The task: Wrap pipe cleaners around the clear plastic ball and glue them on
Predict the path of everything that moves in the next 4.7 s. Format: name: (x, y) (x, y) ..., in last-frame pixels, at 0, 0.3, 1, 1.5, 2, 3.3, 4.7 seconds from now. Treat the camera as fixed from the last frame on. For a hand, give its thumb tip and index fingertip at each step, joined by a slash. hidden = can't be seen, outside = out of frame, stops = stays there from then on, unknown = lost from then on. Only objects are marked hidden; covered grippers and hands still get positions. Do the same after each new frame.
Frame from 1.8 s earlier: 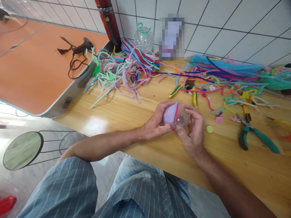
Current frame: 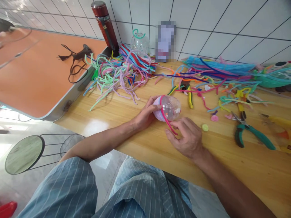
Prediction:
clear plastic ball with lavender pipe cleaner wrapping: (167, 108) (168, 108) (168, 108) (169, 108) (171, 113) (173, 118) (172, 119)
hot pink pipe cleaner: (164, 116) (165, 114) (170, 109) (165, 110) (169, 115) (171, 126) (168, 128)
left hand: (162, 106)/(163, 98) (163, 104)/(163, 99) (161, 100)/(165, 99) (161, 99)/(171, 100) (162, 103)/(174, 106) (166, 109)/(169, 106) (165, 108)/(168, 107)
right hand: (167, 128)/(168, 128) (170, 126)/(168, 129) (195, 116)/(182, 120) (190, 115)/(192, 105) (166, 132)/(184, 107) (170, 130)/(186, 114) (167, 131)/(181, 118)

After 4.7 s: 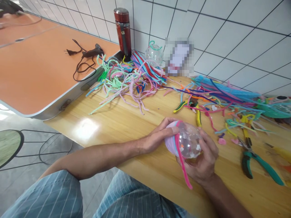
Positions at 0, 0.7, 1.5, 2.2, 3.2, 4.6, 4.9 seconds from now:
clear plastic ball with lavender pipe cleaner wrapping: (184, 140) (184, 140) (182, 137) (180, 137) (180, 141) (179, 141) (179, 134)
hot pink pipe cleaner: (179, 149) (179, 149) (182, 143) (181, 144) (180, 149) (180, 150) (178, 141)
left hand: (180, 128)/(179, 124) (180, 133)/(179, 124) (181, 133)/(178, 121) (182, 135)/(177, 122) (183, 138)/(179, 126) (182, 142)/(179, 126) (179, 134)/(174, 118)
right hand: (175, 151)/(196, 141) (176, 150)/(199, 142) (177, 154)/(193, 142) (182, 155)/(181, 146) (174, 150)/(178, 148) (174, 149)/(179, 152) (181, 147)/(187, 139)

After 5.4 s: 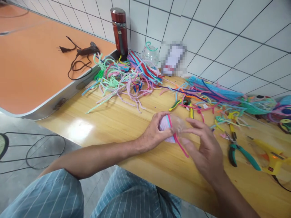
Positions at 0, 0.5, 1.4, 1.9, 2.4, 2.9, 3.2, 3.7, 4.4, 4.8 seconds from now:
clear plastic ball with lavender pipe cleaner wrapping: (172, 128) (175, 131) (177, 134) stops
hot pink pipe cleaner: (175, 134) (173, 127) stops
left hand: (175, 131)/(170, 115) (177, 135)/(172, 118) (180, 143)/(176, 120) (180, 141)/(176, 120) (177, 140)/(175, 121) (180, 141)/(175, 121) (181, 141)/(177, 120) (179, 138)/(177, 119) stops
right hand: (183, 137)/(183, 131) (175, 137)/(182, 123) (175, 142)/(183, 125) (175, 141)/(182, 125) (173, 141)/(181, 126) (173, 141)/(181, 126) (174, 140)/(182, 125) stops

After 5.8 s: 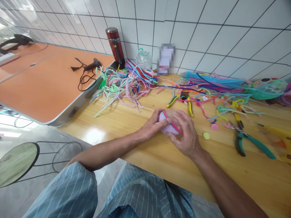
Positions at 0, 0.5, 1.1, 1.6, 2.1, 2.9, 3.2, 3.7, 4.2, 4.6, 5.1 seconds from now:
clear plastic ball with lavender pipe cleaner wrapping: (171, 123) (170, 129) (168, 128) (168, 127) (168, 127) (168, 127) (168, 127) (167, 127) (167, 127) (165, 125) (165, 124)
left hand: (171, 120)/(166, 113) (171, 132)/(174, 124) (168, 128)/(172, 128) (167, 128)/(169, 126) (167, 125)/(166, 126) (167, 128)/(167, 126) (166, 128)/(170, 125) (166, 128)/(170, 126) (169, 125)/(165, 125) (167, 121)/(162, 123) (165, 120)/(161, 121)
right hand: (168, 132)/(174, 115) (169, 137)/(171, 118) (168, 138)/(171, 127) (169, 138)/(169, 127) (168, 138)/(169, 127) (168, 138)/(168, 127) (168, 138)/(169, 127) (167, 139)/(169, 128) (167, 138)/(168, 125) (177, 129)/(175, 128) (177, 128)/(174, 127)

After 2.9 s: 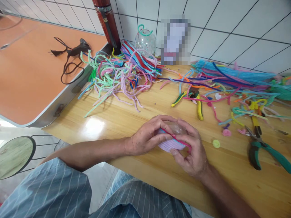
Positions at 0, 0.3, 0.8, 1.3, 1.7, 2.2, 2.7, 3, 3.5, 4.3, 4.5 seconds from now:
clear plastic ball with lavender pipe cleaner wrapping: (173, 136) (172, 136) (172, 136) (171, 136) (169, 134) (169, 133) (169, 133) (170, 134) (169, 134) (168, 133) (167, 131)
hot pink pipe cleaner: (176, 138) (177, 139) (178, 141) (178, 138) (175, 134) (174, 132) (174, 133) (175, 134) (173, 132) (169, 130) (173, 130)
left hand: (172, 139)/(172, 135) (171, 139)/(176, 135) (170, 139)/(176, 137) (175, 135)/(169, 134) (172, 130)/(165, 130) (170, 128)/(164, 128) (170, 130)/(168, 127) (172, 131)/(169, 129) (171, 128)/(167, 126) (174, 144)/(173, 124) (174, 159)/(178, 126)
right hand: (171, 147)/(173, 136) (171, 147)/(174, 137) (171, 148)/(174, 137) (171, 148)/(173, 134) (183, 138)/(182, 137) (184, 136)/(181, 136) (183, 135)/(181, 135) (183, 136)/(181, 135) (184, 136)/(179, 136) (183, 137)/(175, 131) (181, 137)/(175, 130)

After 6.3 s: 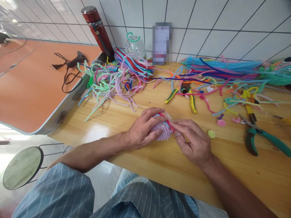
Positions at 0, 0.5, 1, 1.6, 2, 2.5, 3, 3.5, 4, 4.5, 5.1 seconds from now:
clear plastic ball with lavender pipe cleaner wrapping: (161, 127) (164, 134) (164, 136) (163, 137) (162, 138) (162, 136) (162, 132) (162, 131) (168, 134) (170, 137) (168, 146)
hot pink pipe cleaner: (169, 123) (174, 131) (172, 134) (171, 137) (171, 138) (171, 136) (169, 131) (166, 130) (175, 132) (177, 137) (176, 143)
left hand: (162, 136)/(170, 119) (167, 144)/(175, 122) (165, 142)/(175, 124) (167, 152)/(174, 128) (167, 155)/(174, 129) (167, 152)/(173, 129) (168, 147)/(170, 123) (165, 143)/(168, 122) (173, 145)/(176, 121) (174, 151)/(178, 125) (174, 157)/(179, 132)
right hand: (178, 131)/(167, 122) (181, 132)/(170, 128) (175, 132)/(171, 129) (174, 133)/(170, 132) (172, 134)/(171, 132) (174, 135)/(171, 129) (162, 146)/(168, 120) (159, 144)/(168, 124) (179, 142)/(176, 126) (182, 132)/(176, 130) (182, 134)/(175, 133)

